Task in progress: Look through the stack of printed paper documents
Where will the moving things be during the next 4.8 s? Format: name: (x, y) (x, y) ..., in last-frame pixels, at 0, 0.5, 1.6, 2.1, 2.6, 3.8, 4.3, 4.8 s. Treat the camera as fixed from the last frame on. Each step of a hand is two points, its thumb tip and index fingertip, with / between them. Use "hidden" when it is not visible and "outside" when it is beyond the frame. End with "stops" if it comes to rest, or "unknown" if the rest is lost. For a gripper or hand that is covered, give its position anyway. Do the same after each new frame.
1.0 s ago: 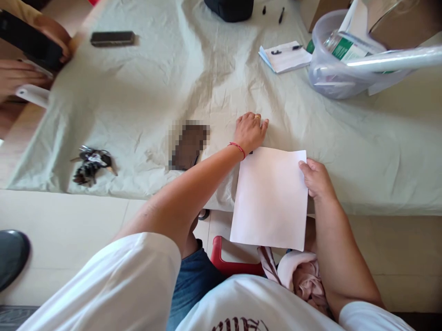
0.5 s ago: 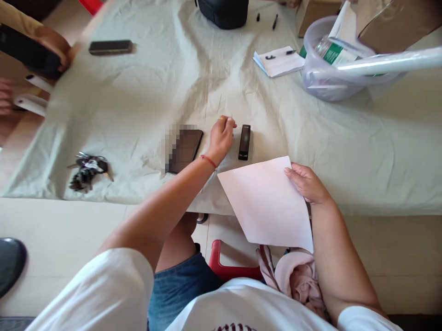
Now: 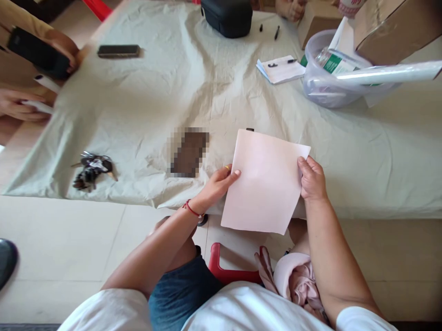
stack of printed paper documents: (264, 181) (257, 170) (279, 166) (284, 162) (271, 166) (275, 165) (272, 166) (270, 168)
left hand: (243, 168)/(241, 177) (235, 166)/(235, 167) (235, 166)/(228, 162) (233, 166)/(235, 169) (234, 166)/(228, 169) (231, 166)/(222, 156) (232, 167)/(233, 170) (231, 164)/(225, 171)
right hand: (297, 156)/(292, 155) (275, 169)/(282, 160) (309, 158)/(316, 153) (309, 157)/(316, 153) (290, 160)/(297, 155) (305, 160)/(311, 153) (292, 159)/(298, 154) (290, 162)/(297, 155)

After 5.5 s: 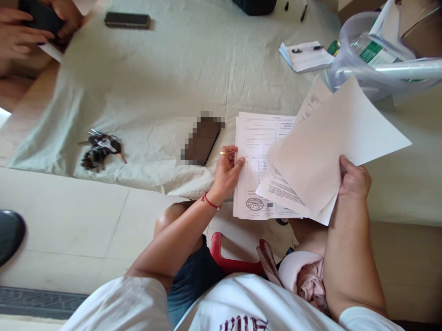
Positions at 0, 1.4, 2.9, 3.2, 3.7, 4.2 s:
stack of printed paper documents: (303, 158) (294, 162) (298, 159) (305, 157) stops
right hand: (337, 156)/(345, 156) (320, 156)/(325, 154) (324, 159)/(335, 151) (336, 156)/(347, 149) (342, 156)/(347, 152) (336, 156)/(347, 151)

